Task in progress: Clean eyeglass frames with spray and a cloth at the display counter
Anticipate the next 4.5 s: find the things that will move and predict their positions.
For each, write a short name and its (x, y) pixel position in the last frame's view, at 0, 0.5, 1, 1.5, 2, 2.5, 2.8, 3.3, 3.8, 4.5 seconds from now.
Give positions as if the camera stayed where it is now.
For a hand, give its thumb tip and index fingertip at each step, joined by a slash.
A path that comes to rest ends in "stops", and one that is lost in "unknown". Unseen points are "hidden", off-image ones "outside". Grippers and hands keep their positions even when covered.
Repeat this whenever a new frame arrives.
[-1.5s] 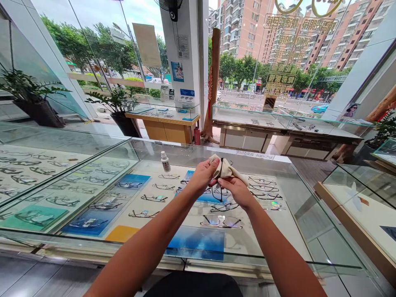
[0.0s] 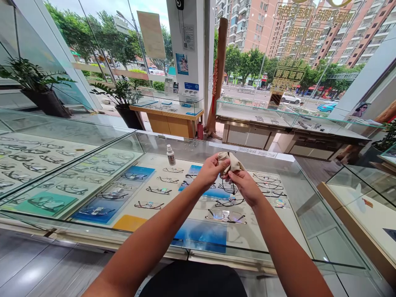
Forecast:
black-framed eyeglasses: (231, 172) (228, 160) (227, 179) (225, 172) (225, 172) (230, 161) (236, 162) stops
beige cleaning cloth: (230, 163) (221, 158) (217, 195) (220, 190) (217, 192) (226, 178) (231, 179) stops
left hand: (231, 161)/(230, 162) (214, 146)/(223, 152) (221, 171)/(220, 182) (226, 179)/(223, 179) (225, 176)/(219, 178) (230, 170)/(234, 170) (230, 165)/(234, 172) (234, 172)/(234, 175) (237, 172)/(237, 172) (237, 172)/(235, 170)
right hand: (228, 171)/(224, 178) (237, 168)/(228, 173) (239, 179)/(233, 183) (234, 171)/(232, 174) (232, 171)/(233, 175) (232, 162)/(229, 162) (237, 163)/(235, 162) stops

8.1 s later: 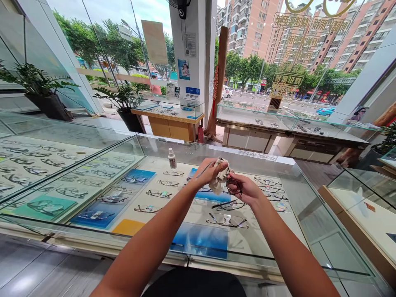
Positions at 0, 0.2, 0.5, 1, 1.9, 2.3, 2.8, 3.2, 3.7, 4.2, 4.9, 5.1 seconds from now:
black-framed eyeglasses: (228, 177) (229, 174) (243, 167) (219, 193) (226, 151) (233, 158) (232, 160) (233, 158) (236, 159) (244, 155) (243, 155) (239, 159)
beige cleaning cloth: (218, 176) (218, 175) (217, 173) (209, 191) (219, 165) (226, 168) (226, 171) (226, 167) (229, 168) (206, 160) (204, 157) (193, 163)
right hand: (229, 173)/(228, 178) (232, 172)/(230, 177) (244, 167)/(242, 172) (238, 185)/(244, 193) (236, 152)/(234, 152) (233, 160)/(231, 160) (232, 161)/(232, 162) (234, 160)/(231, 161) (235, 159)/(232, 159) (247, 154)/(243, 155) (243, 159)/(241, 157) (241, 161)/(237, 159)

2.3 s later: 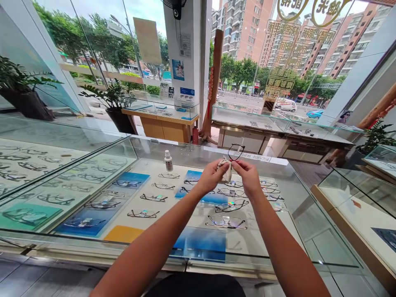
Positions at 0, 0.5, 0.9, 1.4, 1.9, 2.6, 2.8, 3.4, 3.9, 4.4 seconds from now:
black-framed eyeglasses: (231, 160) (231, 161) (231, 160) (234, 161) (242, 157) (241, 157) (237, 161) (230, 155) (228, 150) (266, 116)
beige cleaning cloth: (225, 170) (226, 173) (225, 168) (228, 170) (204, 162) (203, 159) (192, 165) (192, 165) hidden hidden
left hand: (230, 164)/(227, 170) (232, 167)/(226, 171) (232, 168)/(230, 170) (229, 163)/(227, 172) (200, 148)/(199, 151) (212, 158)/(204, 142) (228, 168)/(223, 148) (223, 161)/(215, 149) (221, 153)/(211, 141) (250, 127)/(230, 96)
right hand: (232, 162)/(229, 162) (231, 163)/(230, 164) (233, 161)/(229, 163) (234, 161)/(231, 161) (245, 156)/(240, 156) (241, 161)/(239, 159) (239, 163)/(235, 161) (236, 162)/(247, 148) (239, 155)/(248, 145) (283, 135)/(306, 115)

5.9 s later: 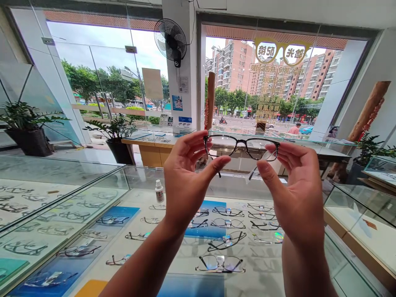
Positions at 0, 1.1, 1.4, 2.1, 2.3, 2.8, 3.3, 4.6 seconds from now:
black-framed eyeglasses: (241, 148) (248, 149) (248, 149) (250, 150) (250, 150) (239, 147) (240, 144) (241, 166)
left hand: (233, 159)/(207, 133) (238, 160)/(215, 141) (238, 160)/(216, 140) (236, 159)/(220, 143) (237, 159)/(219, 143) (231, 157)/(204, 137) (231, 155)/(207, 135) (237, 171)/(225, 147)
right hand: (258, 163)/(279, 147) (267, 163)/(291, 145) (267, 163)/(290, 144) (265, 162)/(291, 144) (265, 162)/(290, 144) (258, 158)/(269, 144) (257, 158)/(272, 140) (246, 164)/(244, 164)

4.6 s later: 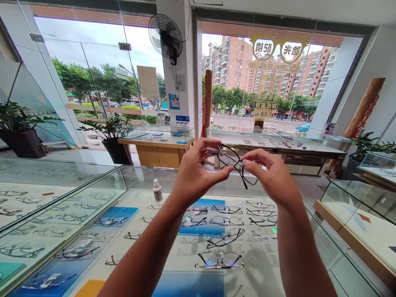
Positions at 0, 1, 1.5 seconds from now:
black-framed eyeglasses: (238, 163) (234, 149) (221, 149)
left hand: (234, 169)/(222, 146) (237, 158)/(234, 160) (225, 152)/(220, 155)
right hand: (243, 161)/(241, 162) (238, 155)/(233, 155) (222, 164)/(220, 153)

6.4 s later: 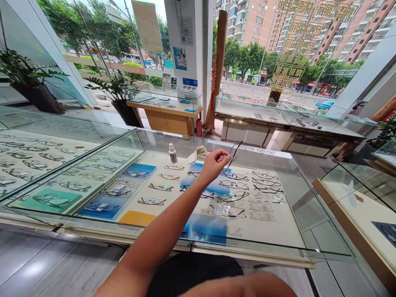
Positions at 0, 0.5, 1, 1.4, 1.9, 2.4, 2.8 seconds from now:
black-framed eyeglasses: (233, 155) (230, 153) (228, 155) (227, 155) (226, 151) (235, 155) (239, 159)
left hand: (231, 156)/(229, 159) (229, 154)/(226, 158) (228, 155)/(226, 158) (228, 155)/(225, 157) (223, 155)/(223, 157) (228, 159)/(227, 162) (233, 163)/(231, 165)

